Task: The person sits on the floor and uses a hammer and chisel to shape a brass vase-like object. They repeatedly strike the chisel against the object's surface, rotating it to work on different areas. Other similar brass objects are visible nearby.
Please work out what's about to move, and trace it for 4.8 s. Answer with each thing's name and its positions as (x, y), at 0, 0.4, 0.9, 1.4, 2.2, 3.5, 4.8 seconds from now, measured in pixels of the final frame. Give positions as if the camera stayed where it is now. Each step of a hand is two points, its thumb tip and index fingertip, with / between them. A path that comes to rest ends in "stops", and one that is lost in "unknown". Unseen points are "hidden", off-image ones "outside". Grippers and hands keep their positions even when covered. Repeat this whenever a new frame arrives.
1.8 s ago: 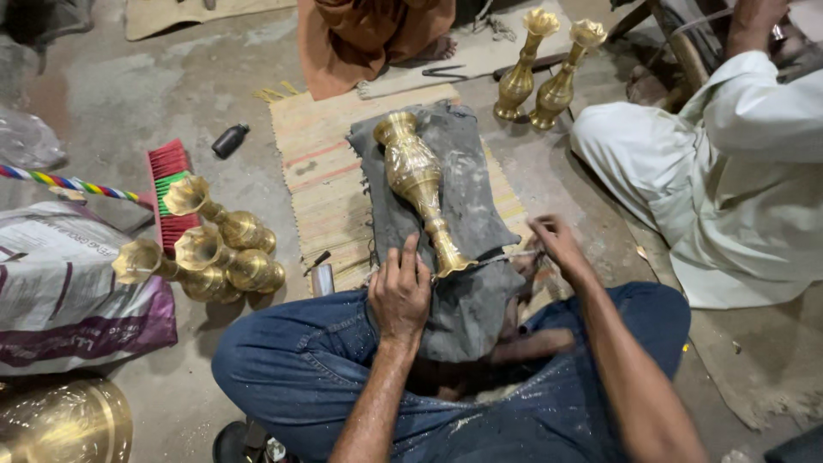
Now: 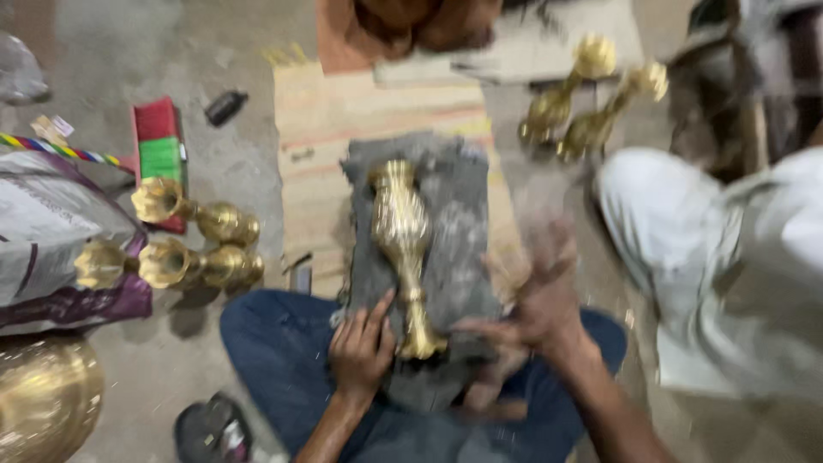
grey rope loop: hidden hidden (423, 374) (415, 387) (458, 321) (438, 315) (436, 315)
left hand: (385, 322)/(388, 292) (392, 338)/(387, 311) (391, 373)/(386, 354) (403, 405)/(396, 387) (408, 319)/(398, 310) (398, 314)/(391, 306) (400, 317)/(393, 308)
right hand: (459, 329)/(496, 244) (452, 345)/(466, 316) (442, 374)/(454, 352) (432, 372)/(453, 362) (545, 311)/(553, 300) (464, 270)/(452, 257) (487, 280)/(483, 271)

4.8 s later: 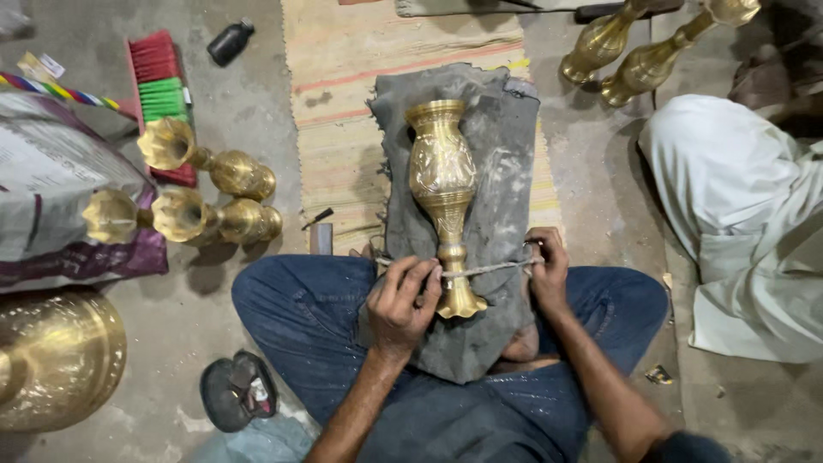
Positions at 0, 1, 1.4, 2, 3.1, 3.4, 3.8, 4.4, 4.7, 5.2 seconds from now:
wooden mallet stick: (527, 365) (527, 365) (527, 365) (527, 365) (527, 365) (453, 388) (494, 378) (552, 295) (550, 353) (556, 376)
small chisel: (419, 298) (411, 299) (391, 306) hidden hidden hidden hidden (387, 242) (385, 252) (383, 269)
grey rope loop: (473, 270) (471, 279) (467, 282) (470, 250) (485, 204) (491, 212) (483, 218) (461, 222) stops
grey cloth-covered work pad: (478, 221) (478, 221) (478, 221) (481, 205) (489, 182) (489, 182) (489, 182) (484, 182) (488, 200) (482, 227)
left hand: (436, 272)/(430, 262) (429, 271)/(424, 254) (410, 276)/(403, 258) (415, 241)/(410, 226) (427, 209)/(423, 197) (428, 216)/(424, 201) (421, 219)/(419, 207) (410, 227)/(399, 217) (417, 227)/(401, 219) (405, 255)/(384, 230)
right hand: (527, 234)/(523, 224) (529, 309)/(537, 292) (509, 376)/(513, 358) (505, 266)/(527, 228) (517, 373)/(527, 343) (472, 379)/(469, 355) (473, 362)/(473, 343) (512, 261)/(528, 243) (507, 276)/(524, 248) (525, 305)/(555, 279)

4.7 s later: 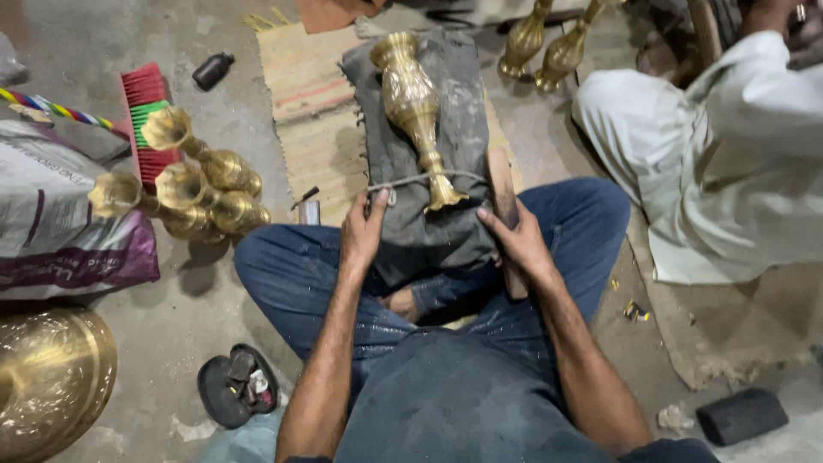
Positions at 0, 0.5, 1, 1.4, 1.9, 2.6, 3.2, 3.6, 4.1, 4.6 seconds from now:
wooden mallet stick: (508, 221) (507, 218) (454, 341) stops
small chisel: (368, 206) (368, 224) (367, 226) (369, 227) (371, 225) hidden hidden hidden hidden hidden
grey rope loop: (427, 176) (427, 176) (427, 176) (437, 199) (429, 200) (441, 190) (443, 184) (447, 186) (441, 187) (440, 187)
grey cloth-covered work pad: (447, 148) (446, 170) stops
left hand: (392, 175)/(378, 181) (385, 205)/(365, 192) (382, 209)/(368, 203) (383, 210)/(366, 203) (383, 210)/(369, 202) (392, 225)/(367, 198) (385, 215)/(364, 190) (386, 219)/(370, 190) stops
right hand: (473, 204)/(484, 190) (492, 233)/(515, 212) (638, 358)/(621, 301) (501, 213)/(513, 175) (531, 145)/(525, 135) (560, 136)/(546, 154) (564, 153)/(557, 153) (554, 181)/(553, 179) (587, 172)/(579, 154) (499, 179)/(501, 184)

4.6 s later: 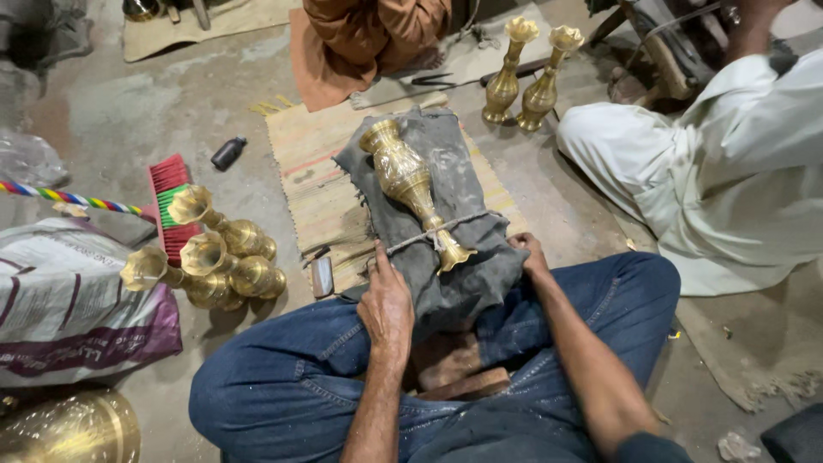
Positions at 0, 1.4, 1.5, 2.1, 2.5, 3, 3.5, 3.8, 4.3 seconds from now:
right hand: (494, 214)/(497, 218) (545, 290)/(550, 281) (547, 264)/(551, 249) (491, 230)/(487, 220) (581, 222)/(574, 222) (552, 274)/(545, 271) stops

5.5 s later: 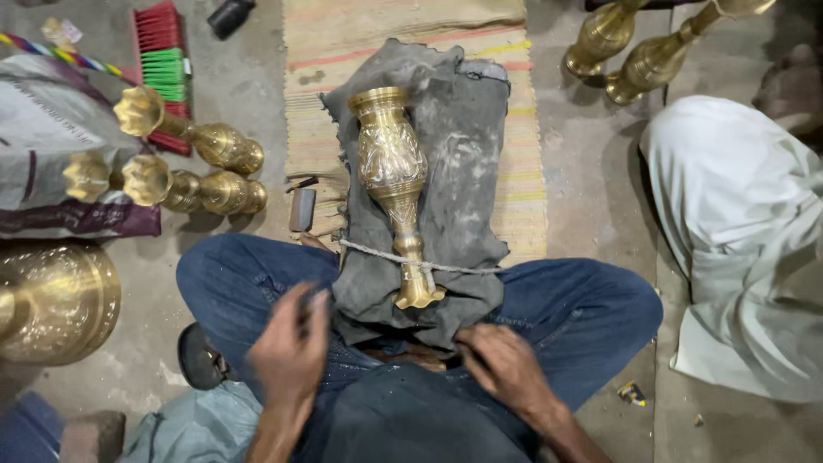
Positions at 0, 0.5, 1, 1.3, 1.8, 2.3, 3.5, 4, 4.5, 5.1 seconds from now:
engraved brass vase: (393, 177) (393, 177) (393, 177) (393, 177) (393, 177) (397, 184) (402, 183) (415, 192) stops
wooden mallet stick: (422, 359) (421, 371) (425, 360) (448, 366) (433, 347) (480, 256) (490, 319) (460, 339) (462, 345) (456, 320)
small chisel: (306, 309) (256, 337) (209, 363) (182, 378) (363, 329) (383, 263) (364, 311) (362, 318) (362, 312) (359, 251)
left hand: (313, 301)/(300, 288) (301, 357)/(298, 350) (277, 374)/(273, 359) (160, 395)/(145, 370) (391, 341)/(391, 299) (395, 264)/(391, 250) (379, 309)/(378, 279) (373, 311)/(373, 298) (365, 318)/(367, 291) (356, 253)/(360, 231)
right hand: (465, 355)/(464, 341) (432, 371)/(420, 358) (430, 382)/(422, 362) (440, 391)/(433, 370) (398, 375)/(405, 326) (439, 279)/(458, 240) (469, 325)/(462, 299) (417, 346)/(420, 313) (433, 343)/(415, 316) (405, 339)/(390, 317)

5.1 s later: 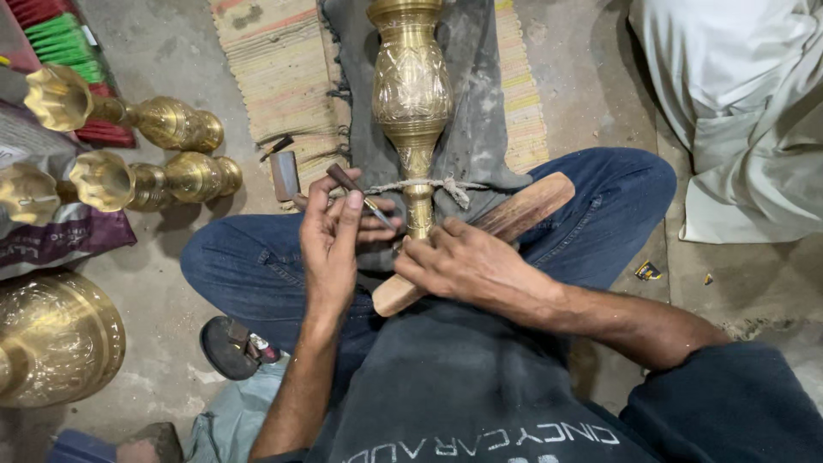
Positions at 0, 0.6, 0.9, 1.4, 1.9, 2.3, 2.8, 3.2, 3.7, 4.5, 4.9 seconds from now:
wooden mallet stick: (476, 243) (572, 211) (516, 166) (461, 131) (454, 134) (463, 141) (466, 150) (471, 146) (469, 144) (481, 142) (469, 143)
small chisel: (361, 195) (393, 192) (395, 184) (388, 194) (390, 203) (391, 210) (388, 215) (392, 209) (398, 199) stops
left hand: (360, 198)/(356, 174) (413, 204)/(400, 179) (412, 201)/(388, 173) (409, 206)/(393, 185) (411, 205)/(394, 185) (411, 204)/(390, 181) (407, 206)/(386, 184) (408, 206)/(391, 186) (410, 207)/(392, 180) stops
right hand: (433, 274)/(413, 256) (532, 220)/(550, 211) (520, 191)/(528, 143) (497, 138)/(491, 97) (525, 93)/(513, 91) (517, 105)/(516, 93) (510, 116)/(516, 102) (522, 126)/(527, 105) (528, 121)/(530, 108) (532, 127)/(530, 104) (532, 123)/(531, 114)

